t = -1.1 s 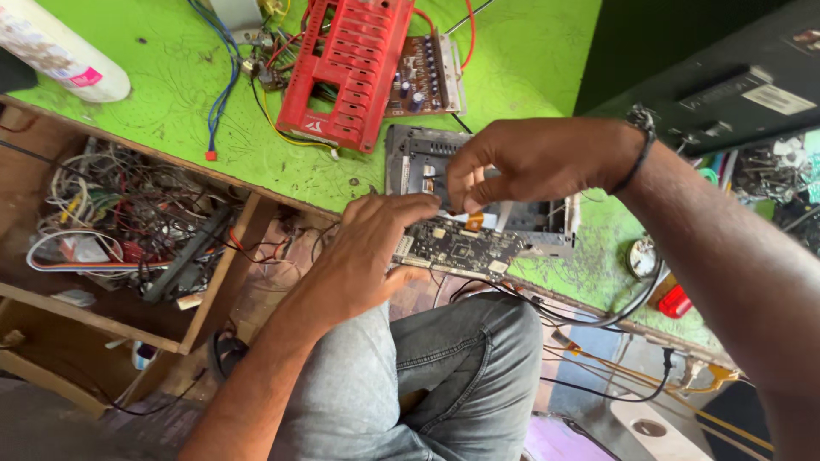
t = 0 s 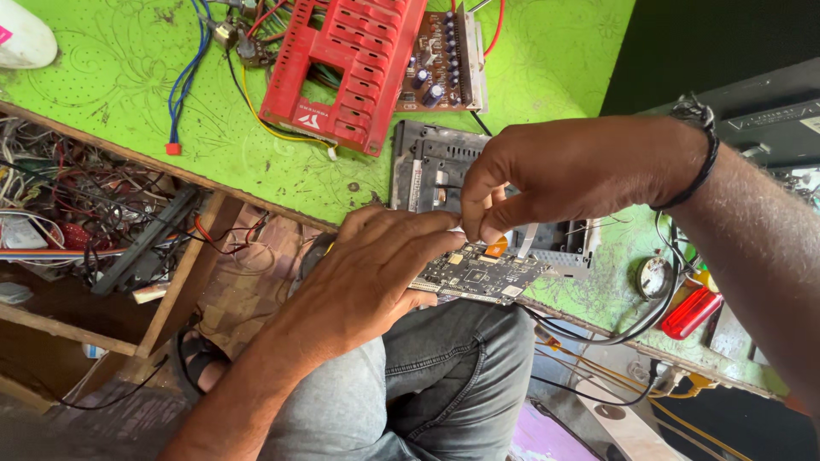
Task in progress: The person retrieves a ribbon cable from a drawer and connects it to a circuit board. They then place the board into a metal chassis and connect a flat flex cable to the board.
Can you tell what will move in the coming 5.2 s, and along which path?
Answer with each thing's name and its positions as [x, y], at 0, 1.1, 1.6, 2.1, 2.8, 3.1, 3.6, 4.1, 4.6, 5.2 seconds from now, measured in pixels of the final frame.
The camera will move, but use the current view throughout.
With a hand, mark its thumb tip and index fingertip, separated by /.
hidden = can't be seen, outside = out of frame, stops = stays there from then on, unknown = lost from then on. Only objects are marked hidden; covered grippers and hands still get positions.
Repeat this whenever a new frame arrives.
black circuit board: [471, 273] [477, 268] [476, 268] [475, 264] [467, 267] [468, 266] [475, 256] [476, 255] [478, 253] [474, 240]
orange and white flat flex cable: [492, 243] [481, 240] [493, 234] [493, 235] [495, 232] [496, 231] [492, 220] stops
thin black wire: hidden [478, 192] [478, 192] [478, 192] [478, 192] [478, 192] [478, 192] [478, 192] [491, 187] [457, 180]
left hand: [431, 309]/[457, 237] [435, 305]/[464, 229] [431, 305]/[467, 238] [432, 303]/[462, 223] [437, 302]/[466, 223] [437, 301]/[465, 218] [438, 293]/[459, 207] [443, 293]/[457, 205] [449, 294]/[455, 200] [457, 288]/[452, 184]
right hand: [477, 238]/[474, 241] [477, 248]/[483, 239] [503, 242]/[467, 222] [501, 189]/[478, 165] [485, 247]/[470, 222] [487, 238]/[473, 222] [586, 136]/[550, 117] [525, 201]/[524, 192] [505, 181]/[511, 188] [484, 168]/[471, 122]

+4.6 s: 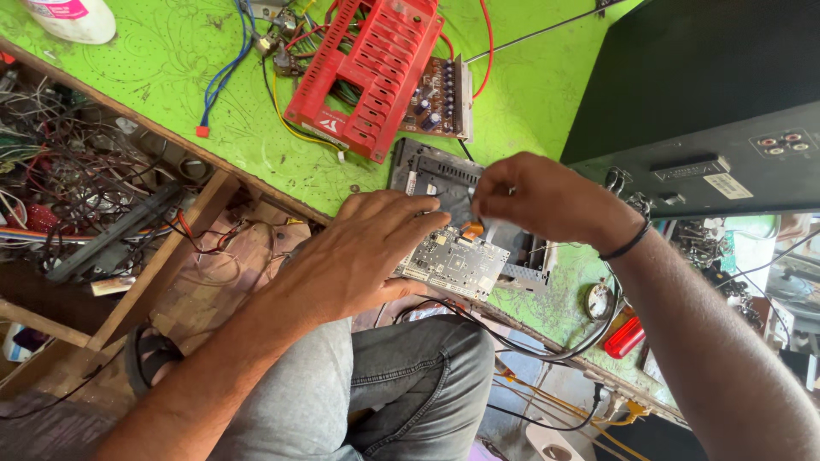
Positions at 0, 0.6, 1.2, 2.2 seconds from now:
black circuit board: [454, 262] [452, 250] [446, 242] [443, 240]
thin black wire: [474, 199] [449, 187] [445, 192] [434, 192]
left hand: [425, 299]/[438, 214] [433, 292]/[437, 200] [440, 288]/[434, 198] [443, 297]/[439, 195]
right hand: [480, 206]/[484, 214] [464, 192]/[455, 153] [463, 200]/[496, 130] [463, 207]/[504, 147]

